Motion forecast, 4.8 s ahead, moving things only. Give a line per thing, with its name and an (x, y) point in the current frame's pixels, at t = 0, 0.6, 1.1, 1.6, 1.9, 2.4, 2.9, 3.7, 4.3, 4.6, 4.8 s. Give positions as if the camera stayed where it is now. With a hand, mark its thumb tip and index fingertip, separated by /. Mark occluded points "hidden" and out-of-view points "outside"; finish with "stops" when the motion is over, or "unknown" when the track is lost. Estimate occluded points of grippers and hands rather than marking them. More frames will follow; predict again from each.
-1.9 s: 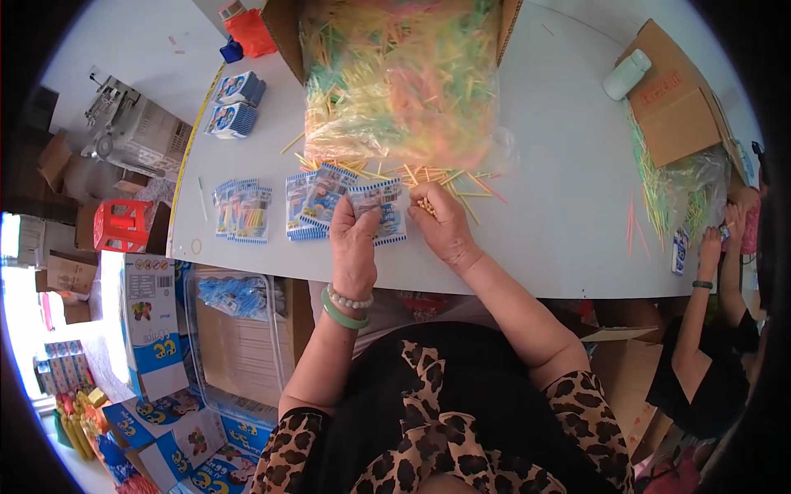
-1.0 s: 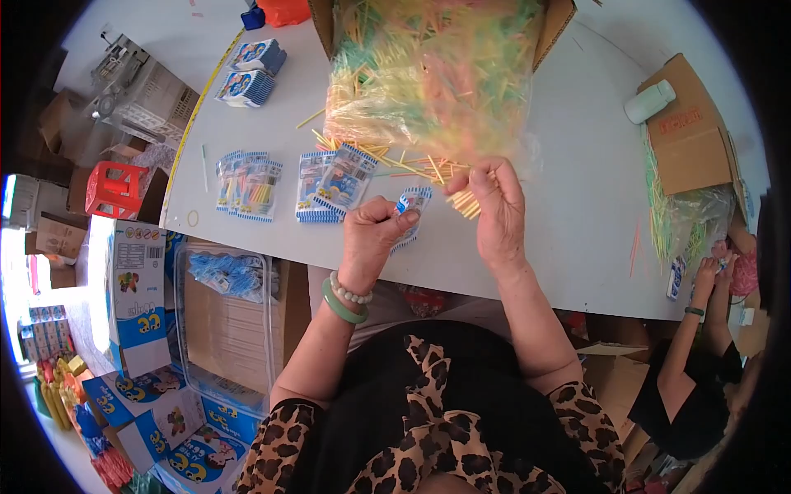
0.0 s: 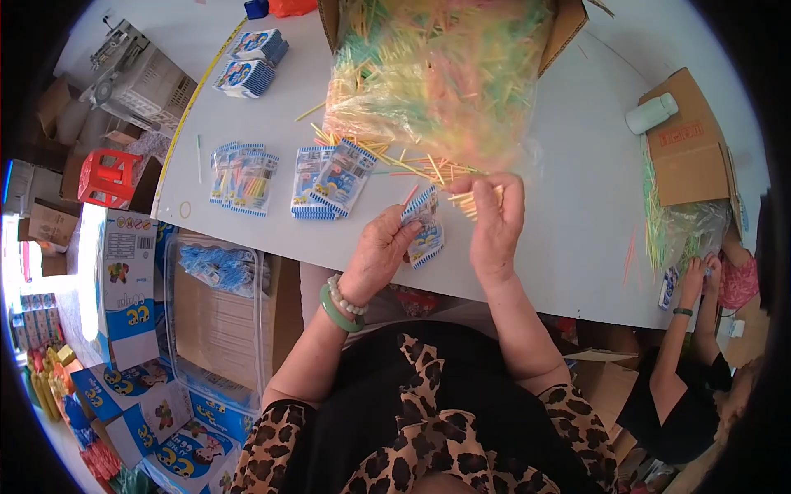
blue-and-white striped packet: (423, 227) (434, 242) (432, 240) (421, 245) (421, 235) (391, 233) (266, 177) (265, 185) stops
bunch of thin candy straws: (471, 201) (447, 199) (446, 222) hidden hidden hidden hidden hidden hidden hidden hidden
left hand: (420, 230)/(419, 228) (434, 249)/(410, 257) (434, 249)/(422, 256) (415, 220)/(418, 223) (400, 218)/(406, 224) (378, 234)/(381, 226) (280, 168)/(267, 152) (419, 182)/(416, 161) (443, 189)/(442, 160) (428, 200)/(427, 176) (419, 224)/(417, 207)
right hand: (480, 183)/(477, 184) (475, 175)/(465, 179) (453, 201)/(448, 209) (420, 248)/(422, 197) (429, 240)/(431, 221) (403, 246)/(402, 240) (458, 186)/(455, 157) (465, 151)/(469, 144) (425, 189)/(428, 176) (434, 187)/(437, 172) (431, 191)/(436, 171)

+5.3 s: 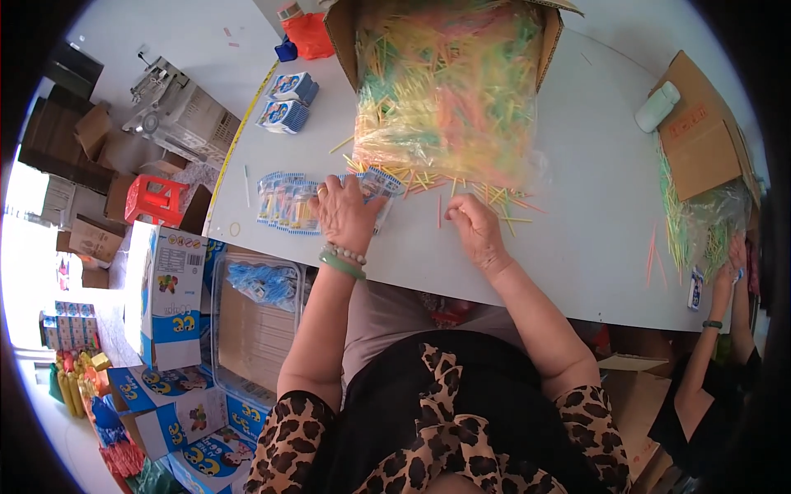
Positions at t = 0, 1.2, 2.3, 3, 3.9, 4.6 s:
blue-and-white striped packet: (377, 191) (387, 241) (458, 254) (461, 265) (444, 239) (411, 235)
bunch of thin candy straws: (451, 215) (431, 206) (472, 208) (469, 244) hidden hidden
left hand: (374, 201)/(357, 188) (385, 230)/(385, 217) (454, 256)/(446, 261) (458, 265)/(457, 264) (430, 241)/(441, 224) (402, 240)/(399, 248)
right hand: (452, 213)/(453, 209) (429, 204)/(429, 200) (491, 188)/(483, 191) (473, 229)/(471, 235) (463, 237)/(458, 225) (411, 244)/(410, 239)

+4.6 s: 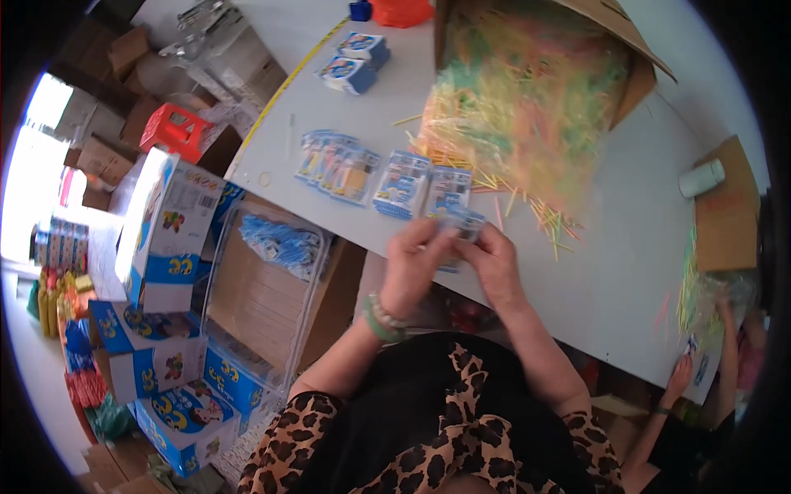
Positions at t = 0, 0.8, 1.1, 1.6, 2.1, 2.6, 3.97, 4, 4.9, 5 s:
blue-and-white striped packet: (457, 232) (344, 177) stops
bunch of thin candy straws: hidden hidden hidden hidden hidden (511, 188) (538, 207) (542, 210) (535, 216) (524, 215)
left hand: (450, 236)/(445, 243) (478, 257)/(482, 250) (495, 255)/(495, 251) (513, 202)/(514, 181) (502, 183)/(501, 192) (472, 191)/(472, 185) (497, 226)/(497, 209) (493, 223)/(491, 209) (508, 273)/(504, 266) (509, 268)/(508, 262)
right hand: (455, 242)/(454, 236) (542, 201)/(546, 175) (539, 187)/(539, 171) (543, 190)/(542, 182) (513, 206)/(514, 203) (510, 199)/(511, 189) (533, 219)/(534, 214) (531, 219)/(531, 215) (523, 213)/(525, 213) (519, 213)/(524, 212)

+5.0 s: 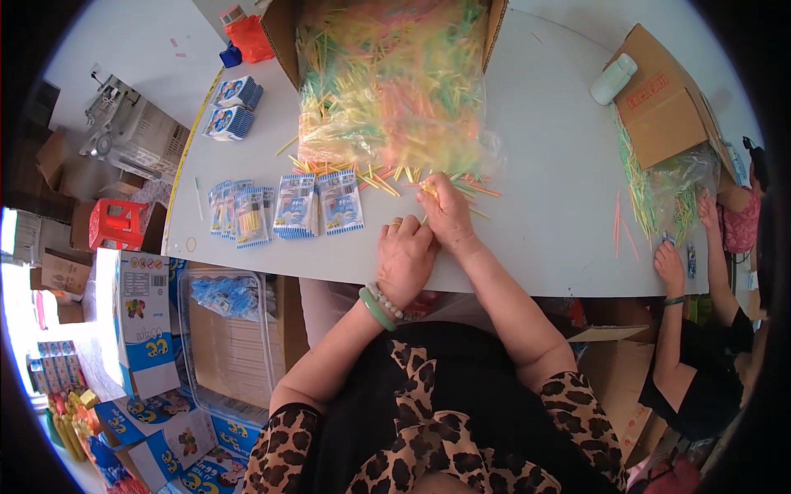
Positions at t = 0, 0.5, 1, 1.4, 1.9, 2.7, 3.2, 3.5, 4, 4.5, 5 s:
blue-and-white striped packet: hidden hidden hidden hidden hidden (398, 245) (396, 234) (404, 239) (399, 248) (398, 259) (417, 263)
blue-and-white striped packet: (340, 201) (340, 201) (343, 194) (380, 211) (381, 222) (381, 240) (338, 205) (347, 211) stops
bunch of thin candy straws: (429, 188) hidden hidden hidden (419, 215) hidden hidden hidden (428, 226) (442, 223) (422, 229)
left hand: (431, 244)/(426, 239) (429, 235)/(431, 218) (358, 208)/(335, 207) (379, 219)/(356, 207) (369, 214)/(370, 206) (382, 231)/(383, 228) (372, 220)/(354, 196) (396, 225)/(398, 211) (402, 240)/(388, 247) (400, 254)/(395, 246) (424, 259)/(405, 259)
right hand: (423, 189)/(428, 186) (407, 224)/(411, 215) (407, 220)/(411, 211) (406, 222)/(403, 214) (405, 222)/(406, 209) (406, 227)/(408, 222) (409, 222)/(418, 218) (414, 228)/(419, 221) (429, 221)/(430, 217) (441, 195)/(439, 198) (438, 204)/(432, 210)

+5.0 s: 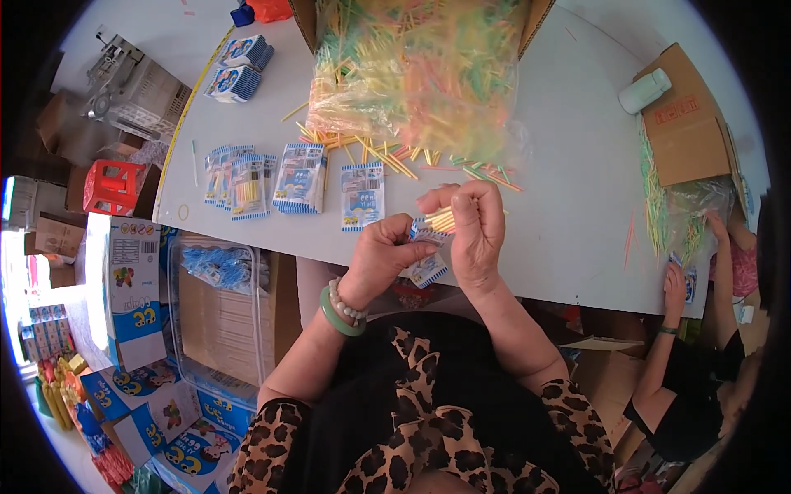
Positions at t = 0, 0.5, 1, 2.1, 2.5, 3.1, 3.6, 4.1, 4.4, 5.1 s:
blue-and-white striped packet: (426, 252) (418, 249) (410, 227) (238, 179) (243, 188) stops
blue-and-white striped packet: (362, 195) (362, 195) (362, 195) (374, 180) (374, 222) (360, 217) (361, 220) (358, 218) (350, 212) (339, 218)
left hand: (436, 249)/(416, 248) (430, 242)/(427, 241) (402, 225)/(417, 211) (237, 171)/(227, 162) (376, 219)/(381, 213) (361, 209)/(368, 208) (369, 213)/(373, 208) (361, 211)/(366, 207) (350, 201)/(354, 187) (330, 200)/(334, 182)
right hand: (463, 194)/(454, 200) (433, 215)/(424, 209) (436, 224)/(432, 212) (381, 214)/(376, 205) (390, 246)/(387, 242) (417, 191)/(411, 180) (374, 142)/(362, 112) (368, 123)/(372, 118) (391, 114)/(387, 101) (414, 147)/(422, 133)

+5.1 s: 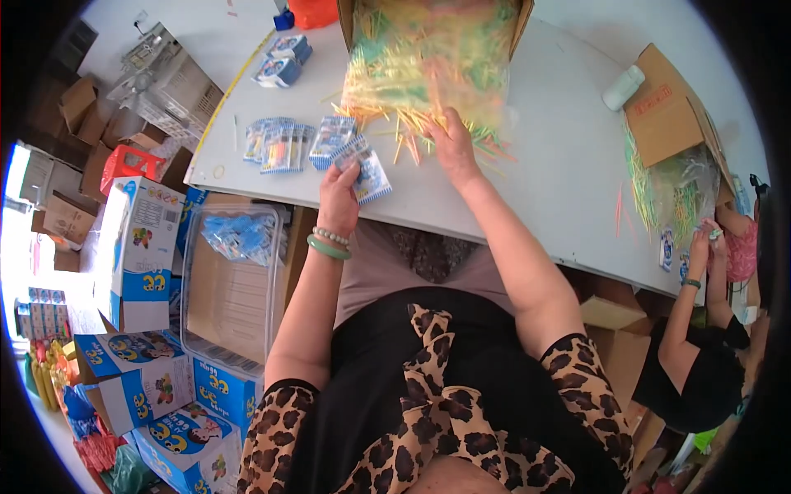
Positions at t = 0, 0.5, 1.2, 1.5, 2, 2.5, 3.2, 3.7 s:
blue-and-white striped packet: (365, 170) (360, 169) (378, 174) (388, 177) (404, 164) (419, 215) (416, 190) (426, 202)
bunch of thin candy straws: (435, 121) (426, 144) (430, 133) (441, 163) (466, 170) (436, 199) (442, 186) hidden
left hand: (355, 164)/(360, 151) (353, 164)/(356, 153) (374, 169)/(378, 163) (384, 175)/(388, 165) (396, 167)/(402, 154) (415, 213)/(422, 210) (415, 182)/(426, 171) (423, 194)/(430, 180)
right hand: (426, 126)/(432, 117) (419, 154)/(426, 142) (427, 136)/(428, 122) (430, 159)/(433, 158) (445, 170)/(447, 163) (448, 201)/(450, 191) (430, 188)/(432, 184) (416, 182)/(422, 181)

